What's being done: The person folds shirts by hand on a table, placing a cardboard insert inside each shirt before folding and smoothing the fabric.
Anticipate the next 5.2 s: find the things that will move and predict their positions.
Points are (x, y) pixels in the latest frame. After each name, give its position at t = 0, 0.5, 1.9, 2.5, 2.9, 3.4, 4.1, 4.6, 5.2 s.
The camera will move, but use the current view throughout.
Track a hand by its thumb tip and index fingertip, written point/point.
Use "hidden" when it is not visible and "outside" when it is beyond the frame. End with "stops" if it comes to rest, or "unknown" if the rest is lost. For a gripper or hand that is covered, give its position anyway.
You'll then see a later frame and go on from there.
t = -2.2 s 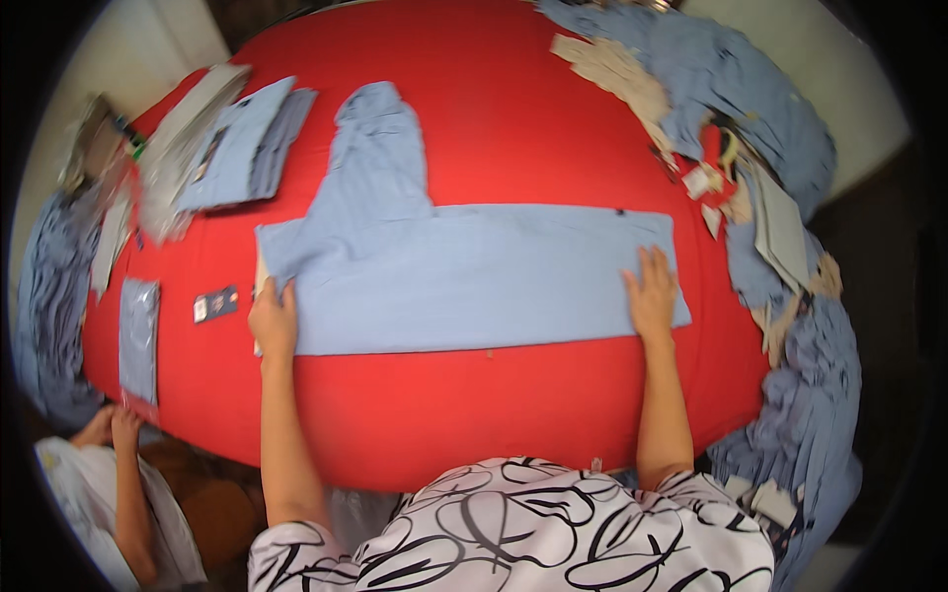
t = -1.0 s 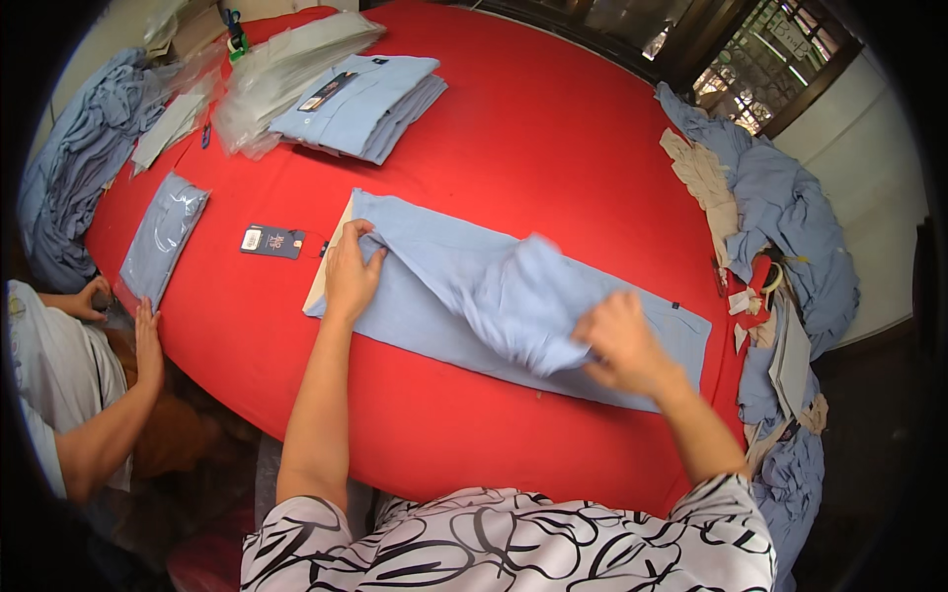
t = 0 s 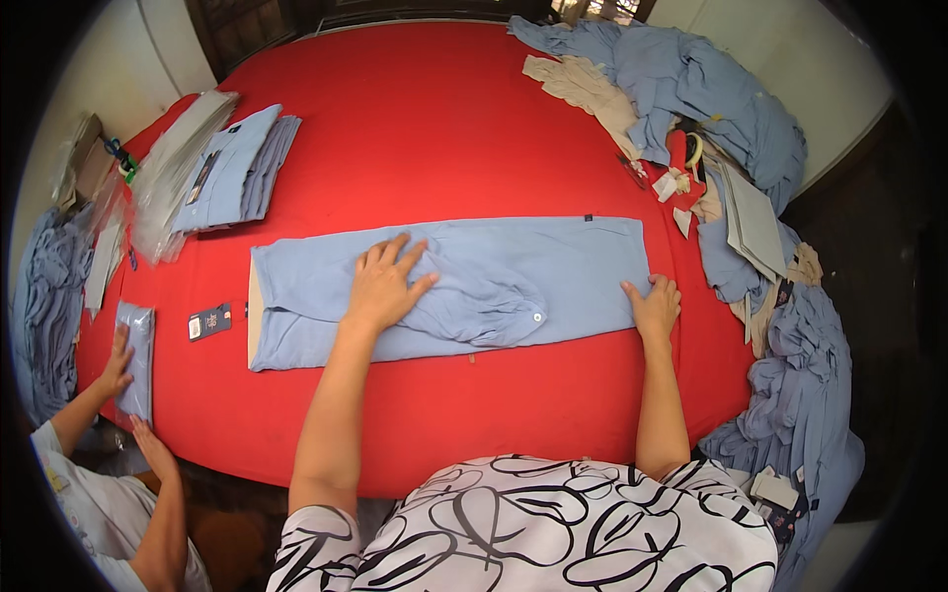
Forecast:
light blue shirt with hang tag and cardboard insert: (449, 289) (446, 287) (324, 296) (366, 298) (453, 312) (454, 319) (473, 325) (475, 323) (479, 307)
left hand: (429, 276)/(420, 244) (455, 292)/(453, 259) (260, 293)/(244, 287) (288, 320)/(282, 316) (420, 389)/(404, 369) (381, 361)/(360, 345) (444, 402)/(426, 408) (454, 412)/(434, 418) (417, 256)/(422, 258)
right hand: (627, 287)/(654, 279) (626, 266)/(626, 230) (492, 328)/(476, 317) (446, 273)/(438, 239) (447, 235)/(459, 199) (402, 295)/(404, 255) (540, 370)/(558, 362) (547, 372)/(556, 359) (583, 228)/(577, 227)

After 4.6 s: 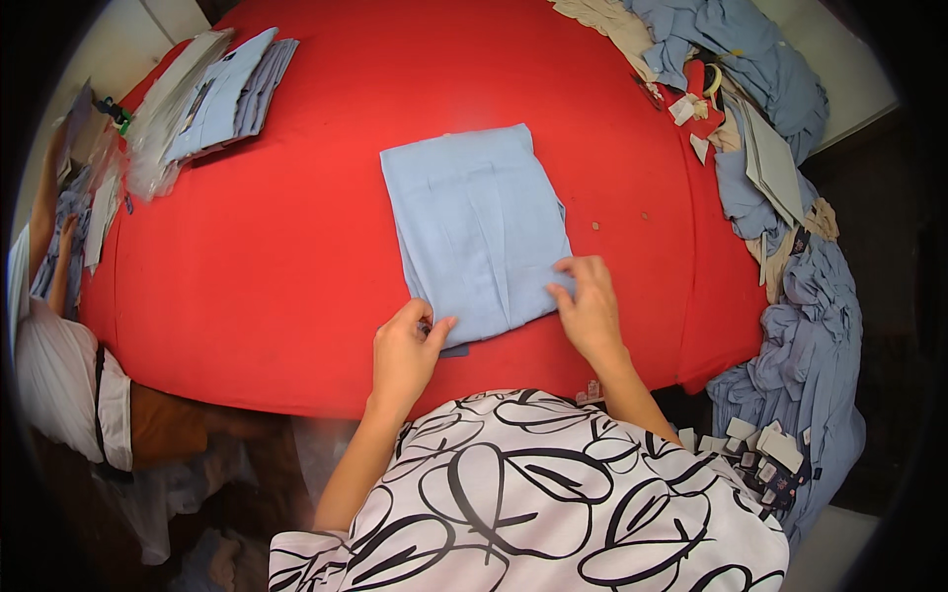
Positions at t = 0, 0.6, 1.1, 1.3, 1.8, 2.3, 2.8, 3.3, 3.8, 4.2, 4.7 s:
light blue shirt with hang tag and cardboard insert: (477, 231) (481, 206) (477, 223) (473, 221) (467, 217) (480, 207) (467, 222) (467, 222) (469, 225) (459, 222) (431, 196)
left hand: (452, 322)/(430, 330) (409, 130)/(416, 139) (436, 281)/(443, 270) (427, 263)/(436, 250) (475, 271)/(495, 266) (518, 161)/(527, 153) (428, 190)/(438, 200) (410, 207)/(377, 197) (401, 280)/(405, 270) (432, 299)/(410, 270) (294, 181)/(317, 163)
right hand: (554, 283)/(564, 269) (593, 118)/(587, 118) (574, 241)/(575, 209) (554, 284)/(556, 218) (512, 160)/(475, 149) (529, 173)/(486, 151) (498, 317)/(476, 275) (538, 236)/(555, 222) (522, 295)/(495, 258) (444, 170)/(443, 167) (576, 99)/(565, 93)

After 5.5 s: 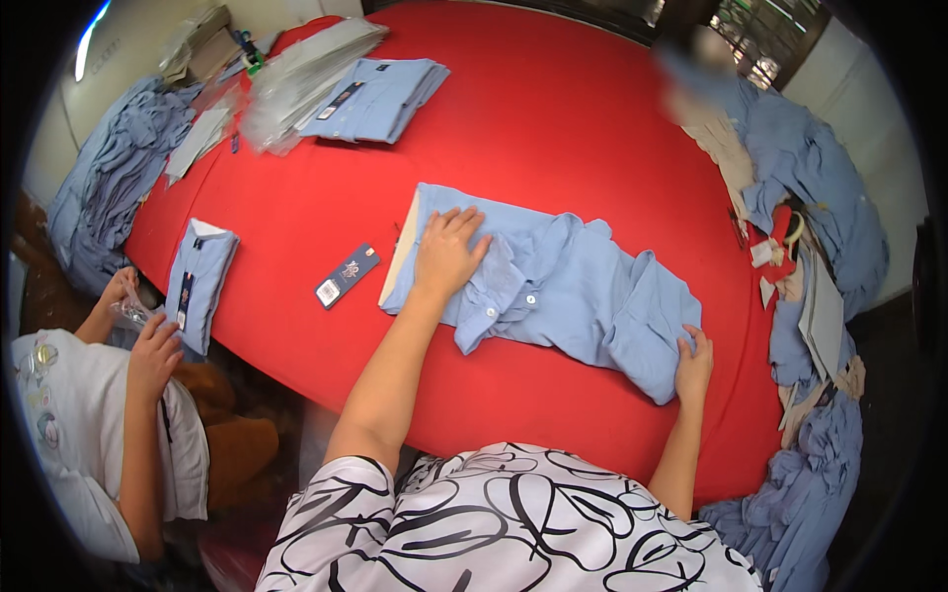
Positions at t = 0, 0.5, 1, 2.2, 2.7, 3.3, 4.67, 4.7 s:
light blue shirt with hang tag and cardboard insert: (541, 284) (562, 292) (566, 295) (581, 304) (578, 295) (583, 296) (606, 309) (608, 309)
left hand: (486, 237)/(477, 215) (445, 249)/(464, 229) (438, 245)/(452, 232) (431, 247)/(443, 226) (440, 263)/(454, 232) (425, 249)/(444, 225) (570, 285)/(589, 279) (571, 290)/(586, 288)
right hand: (682, 340)/(688, 328) (649, 345)/(671, 326) (638, 339)/(640, 316) (717, 325)/(737, 310) (542, 314)/(527, 305) (634, 330)/(643, 306) (737, 355)/(742, 349) (736, 359)/(742, 350)

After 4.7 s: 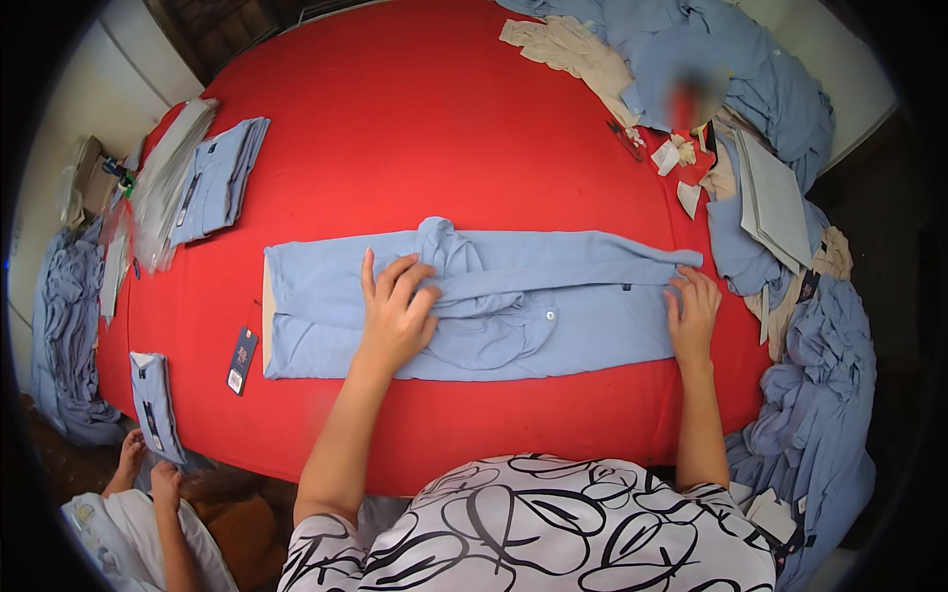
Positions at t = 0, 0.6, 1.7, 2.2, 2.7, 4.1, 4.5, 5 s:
light blue shirt with hang tag and cardboard insert: (477, 303) (473, 304) (470, 303) (445, 303) (452, 301) (480, 301) (434, 305) (416, 306)
left hand: (424, 301)/(433, 296) (431, 255)/(431, 241) (394, 255)/(377, 237) (304, 313)/(300, 291) (296, 296)/(292, 290) (288, 290)/(282, 290) stops
right hand: (673, 293)/(675, 283) (656, 285)/(653, 271) (597, 279)/(589, 267) (542, 259)/(531, 240) (538, 263)/(532, 241) (672, 304)/(692, 295) (573, 270)/(580, 220) (535, 305)/(535, 280)

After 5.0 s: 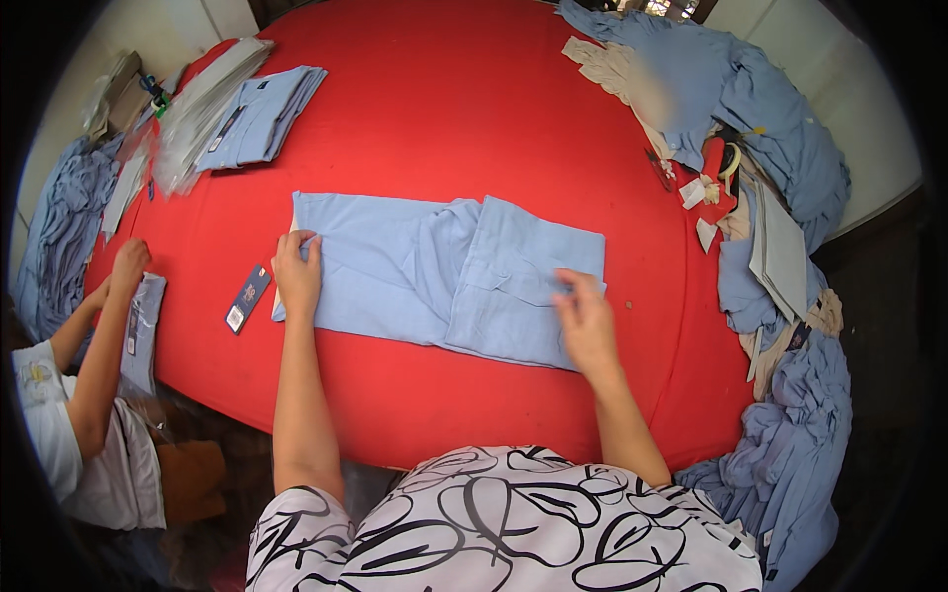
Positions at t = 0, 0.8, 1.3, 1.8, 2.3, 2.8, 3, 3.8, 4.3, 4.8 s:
light blue shirt with hang tag and cardboard insert: (444, 277) (445, 276) (432, 276) (436, 272) (444, 277) (443, 275) (442, 278) (402, 273) (355, 259) (385, 268)
left hand: (316, 238)/(309, 237) (314, 238)/(309, 236) (317, 238)/(311, 237) (317, 237)/(312, 236) (375, 236)/(374, 217) (492, 338)/(504, 294) (492, 340)/(499, 297) (512, 259)/(502, 249) (287, 247)/(278, 244) (307, 276)/(294, 270)
right hand: (559, 298)/(562, 275) (522, 224)/(520, 201) (469, 230)/(463, 204) (424, 311)/(420, 260) (614, 271)/(609, 263) (598, 251)/(600, 256) (595, 282)/(604, 280) (518, 302)/(527, 219) (493, 321)/(487, 278) (463, 284)/(464, 240)

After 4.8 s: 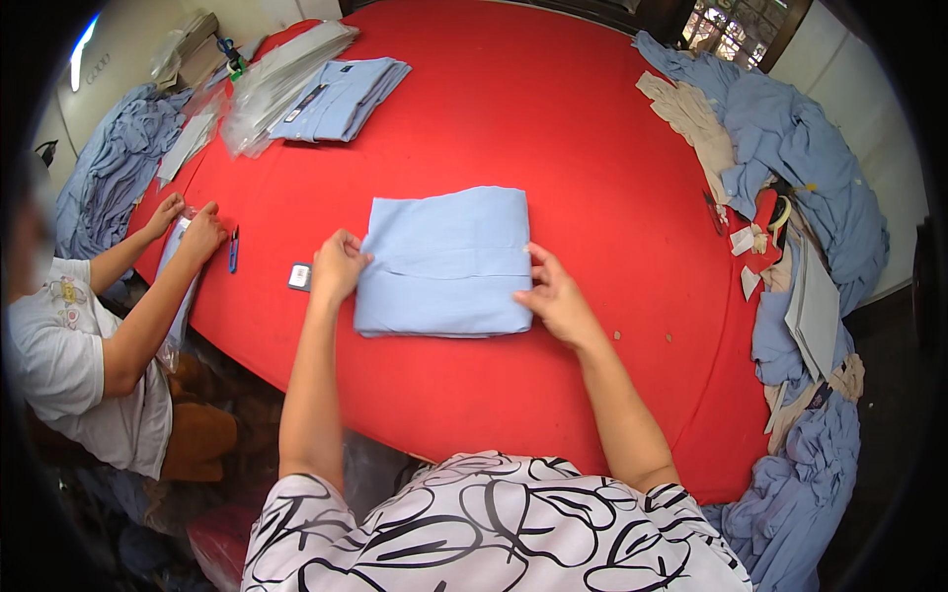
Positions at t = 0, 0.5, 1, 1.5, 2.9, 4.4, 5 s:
light blue shirt with hang tag and cardboard insert: (446, 265) (531, 287) (553, 277) (552, 279) (546, 280) (527, 332) (525, 331)
left hand: (367, 259)/(355, 251) (477, 346)/(470, 336) (494, 316)/(492, 280) (521, 329)/(502, 280) (524, 354)/(529, 325) (501, 238)/(506, 235) (514, 226)/(502, 223)
right hand: (520, 292)/(526, 252) (520, 244)/(535, 206) (512, 232)/(526, 190) (585, 238)/(602, 215) (550, 361)/(548, 353) (601, 268)/(586, 248) (610, 264)/(608, 261)

